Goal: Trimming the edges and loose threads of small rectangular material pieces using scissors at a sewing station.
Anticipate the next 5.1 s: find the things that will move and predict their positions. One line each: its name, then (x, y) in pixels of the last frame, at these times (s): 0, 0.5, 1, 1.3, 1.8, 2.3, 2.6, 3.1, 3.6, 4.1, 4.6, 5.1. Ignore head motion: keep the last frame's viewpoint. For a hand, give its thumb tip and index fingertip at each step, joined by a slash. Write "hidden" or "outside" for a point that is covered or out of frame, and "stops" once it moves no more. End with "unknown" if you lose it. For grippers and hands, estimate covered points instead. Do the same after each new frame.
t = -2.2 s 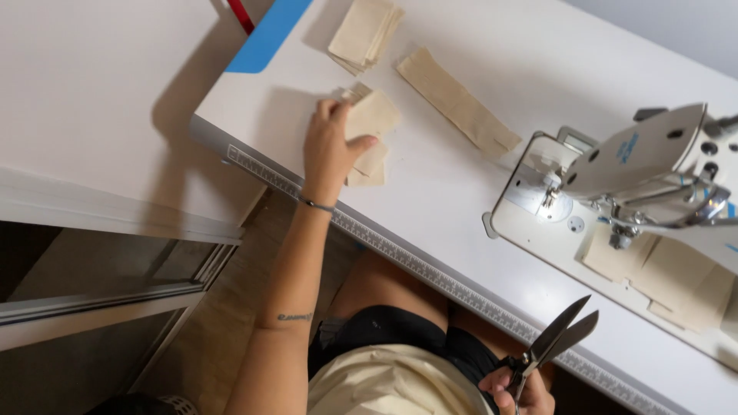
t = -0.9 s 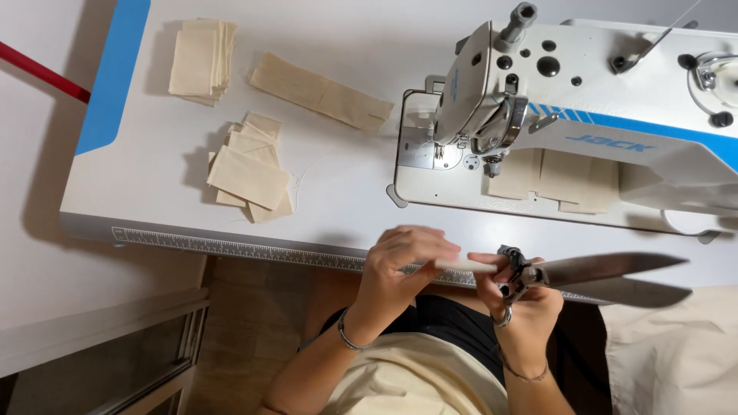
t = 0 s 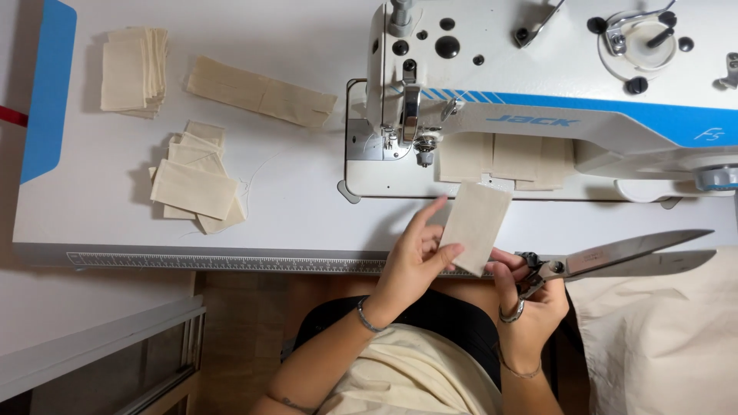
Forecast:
large metal scissors: (565, 267) (563, 283) (480, 270) (448, 272) (493, 258) (513, 253) (578, 278) (535, 293) (466, 293) (464, 287) (507, 282) (540, 308)
small folded beige fabric piece: (475, 228) (463, 154) (451, 157) (451, 157) (451, 157) (451, 157) (451, 157) (451, 157) (451, 157) (451, 157) (451, 157) hidden
small folded beige fabric piece: (194, 189) (194, 189) (194, 189) (189, 191) (401, 245) (433, 229) (469, 243) (446, 280) (425, 314) (420, 311) (435, 269) (470, 148)
left hand: (460, 250)/(444, 198) (454, 174)/(452, 151) (219, 176)/(155, 167) (177, 185)/(163, 178) (369, 281)/(362, 293) (417, 251)/(413, 214) (451, 257)/(463, 217) (446, 265)/(452, 252) (425, 291)/(424, 273) (423, 279)/(424, 271) (430, 237)/(439, 229) (461, 143)/(466, 170)
right hand: (500, 260)/(509, 269) (506, 283)/(507, 288) (439, 284)/(453, 296) (414, 294)/(430, 303) (421, 273)/(445, 282) (452, 264)/(468, 275) (512, 267)/(526, 273) (472, 288)/(491, 295) (460, 345)/(502, 316) (456, 333)/(504, 319) (476, 338)/(498, 313) (509, 348)/(512, 332)

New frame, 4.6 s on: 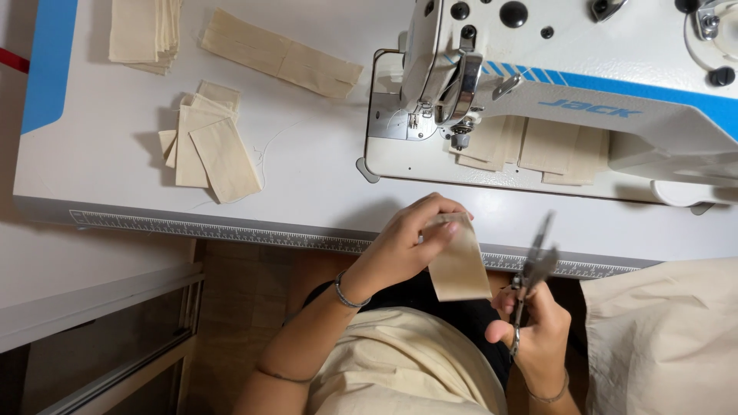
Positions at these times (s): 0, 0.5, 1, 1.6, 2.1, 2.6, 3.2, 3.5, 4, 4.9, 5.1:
large metal scissors: (527, 279) (556, 308) (528, 301) (460, 296) (460, 289) (474, 292) (471, 288) (472, 290) (471, 285) (551, 257) (561, 259)
small folded beige fabric piece: (457, 261) (505, 136) (484, 147) stops
small folded beige fabric piece: (225, 160) (225, 160) (225, 160) (209, 157) (398, 270) (397, 256) (386, 254) (387, 256) (386, 251) (433, 232) (441, 231)
left hand: (456, 227)/(465, 219) (495, 130)/(499, 159) (380, 172)/(375, 170) (210, 138)/(205, 146) (401, 244)/(423, 236) (404, 237)/(412, 235) (391, 235)/(405, 230) (392, 237)/(406, 233) (390, 234)/(402, 230) (405, 236)/(408, 233) (356, 187)/(366, 182)
right hand: (491, 334)/(513, 309) (523, 345)/(523, 329) (498, 337)/(502, 323) (435, 341)/(449, 322) (462, 353)/(455, 323) (491, 355)/(503, 331) (488, 348)/(509, 330) (493, 350)/(509, 334) (482, 345)/(517, 325) (463, 277)/(496, 277) (471, 275)/(500, 279)

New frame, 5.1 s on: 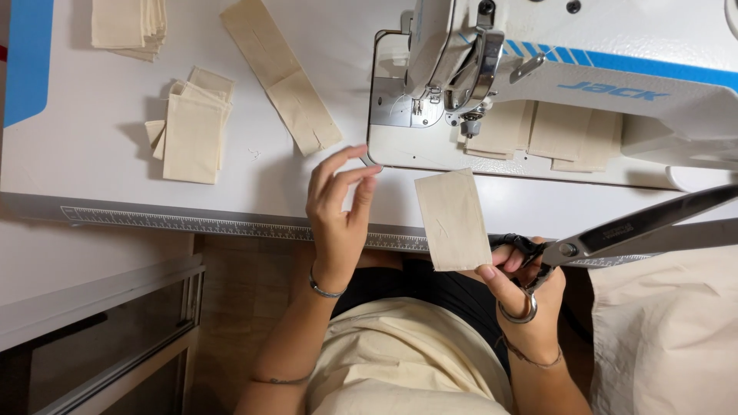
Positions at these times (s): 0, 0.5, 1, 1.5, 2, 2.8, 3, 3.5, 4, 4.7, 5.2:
large metal scissors: (579, 247) (556, 259) (546, 277) (603, 279) (583, 288) (585, 286) (587, 290) (611, 296) (580, 281) (530, 280) (507, 281)
small folded beige fabric piece: (453, 220) (440, 232) (430, 268) (481, 248) (474, 246) (475, 245) (479, 242) (513, 131) (505, 130) stops
long beige fabric strip: (283, 77) (283, 77) (283, 77) (283, 77) (283, 77) (283, 77) (283, 77) (283, 77) (283, 77) (267, 82) (294, 97)
left hand: (367, 176)/(376, 171) (302, 146)/(304, 140) (431, 235)/(425, 218) (246, 158)/(156, 125) (377, 198)/(441, 205) (382, 196)/(381, 206) (474, 271)/(456, 216) (501, 130)/(512, 97) (445, 148)/(412, 91) (282, 134)/(268, 127) (319, 167)/(318, 159)
right hand: (485, 265)/(515, 268) (471, 277)/(500, 279) (470, 297)/(500, 297) (515, 287)/(539, 291) (488, 289)/(516, 295) (491, 289)/(520, 293) (490, 289)/(525, 290) (531, 287)/(544, 303) (504, 280)/(517, 293) (469, 287)/(476, 301) (449, 293)/(457, 308)

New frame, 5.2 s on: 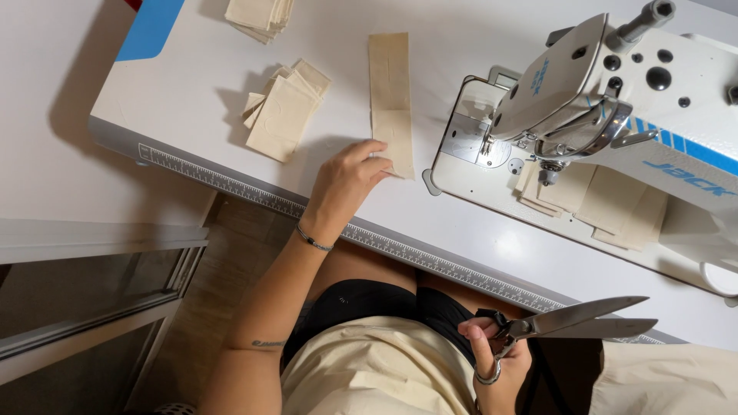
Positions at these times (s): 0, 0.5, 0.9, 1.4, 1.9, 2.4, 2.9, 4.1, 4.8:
large metal scissors: (534, 326) (453, 232) (407, 176) (440, 305) (432, 261) (438, 253) (445, 254) (507, 255) (490, 320)
long beige fabric strip: (391, 107) (408, 134) (418, 138) (419, 148) (419, 147) (423, 146) (413, 153) (422, 295) (405, 282)
left hand: (384, 175)/(387, 167) (378, 207)/(389, 201) (357, 212)/(363, 203) (368, 220)/(361, 220) (369, 220)/(362, 222) (369, 223)/(363, 227) (255, 267)/(241, 268) (428, 312)/(435, 242) (415, 270)/(392, 265)
right hand: (474, 324)/(478, 340) (443, 238)/(462, 239) (409, 204)/(426, 197) (453, 341)/(466, 352) (442, 298)/(472, 306) (446, 297)/(480, 296) (459, 299)/(458, 292) (450, 284)/(478, 288) (494, 389)/(480, 350)

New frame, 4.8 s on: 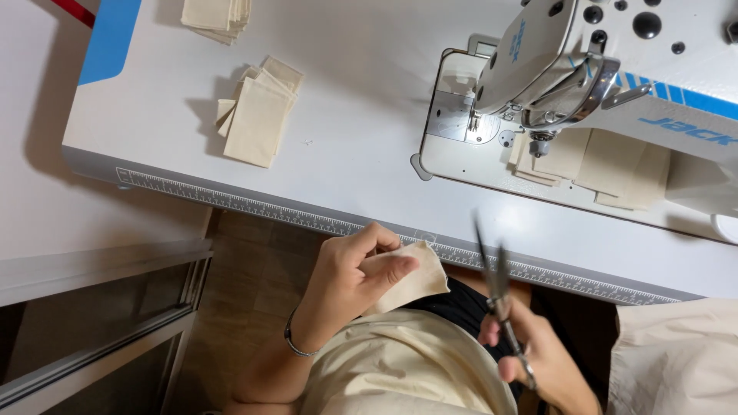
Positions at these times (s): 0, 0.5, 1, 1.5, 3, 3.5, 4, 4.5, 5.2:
large metal scissors: (498, 302) (479, 308) (473, 326) (490, 301) (511, 301) (515, 306) (506, 309) (486, 308) (499, 300)
long beige fabric strip: (406, 277) (401, 274) (395, 290) (400, 275) (399, 276) (400, 275) (403, 274) (407, 282) (420, 282)
left hand: (413, 265)/(390, 262) (417, 269)/(396, 258) (415, 280)/(431, 253) (414, 267)/(430, 228) (434, 281)/(438, 229) (431, 280)/(446, 230) (434, 295)/(453, 233) (435, 316)/(462, 234) (441, 323)/(464, 229)
right hand: (509, 372)/(493, 332) (469, 379)/(501, 329) (495, 399)/(507, 361) (478, 367)/(519, 333) (497, 338)/(564, 344) (504, 346)/(569, 343) (502, 344)/(559, 343) (492, 367)/(524, 330) (501, 361)/(533, 335)

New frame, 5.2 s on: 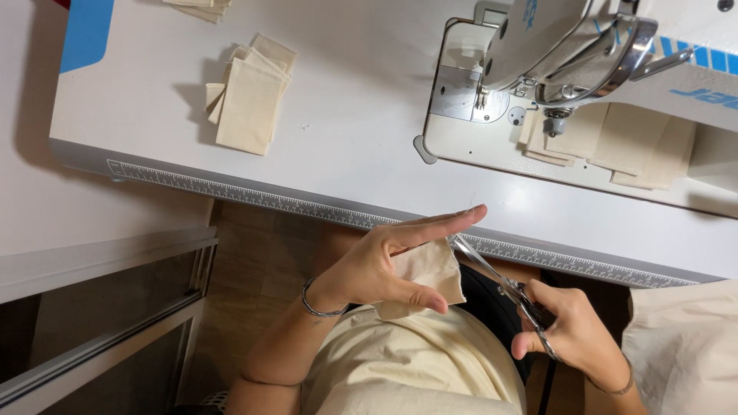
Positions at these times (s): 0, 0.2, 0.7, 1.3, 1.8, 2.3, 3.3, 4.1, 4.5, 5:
large metal scissors: (507, 286) (501, 291) (493, 293) (529, 281) (539, 253) (594, 231) (471, 188) (378, 109) stops
long beige fabric strip: (424, 274) (423, 278) (433, 282) (436, 269) (433, 277) (461, 264) (366, 206) (385, 207) (459, 241) (442, 244)
left hand: (447, 317)/(471, 219) (446, 318)/(472, 223) (458, 316)/(484, 224) (464, 298)/(471, 207) (390, 249)/(387, 243) (358, 289)/(349, 296) (372, 232)/(356, 205) (384, 209)/(366, 190) (417, 216)/(436, 206) (385, 222)/(409, 203)
right hand: (509, 348)/(542, 321) (509, 353)/(542, 322) (512, 356)/(518, 328) (505, 342)/(508, 307) (469, 281)/(500, 287) (506, 277)/(536, 275) (483, 229)/(507, 214) (453, 228)/(463, 211) (479, 234)/(473, 224) (499, 240)/(480, 228)

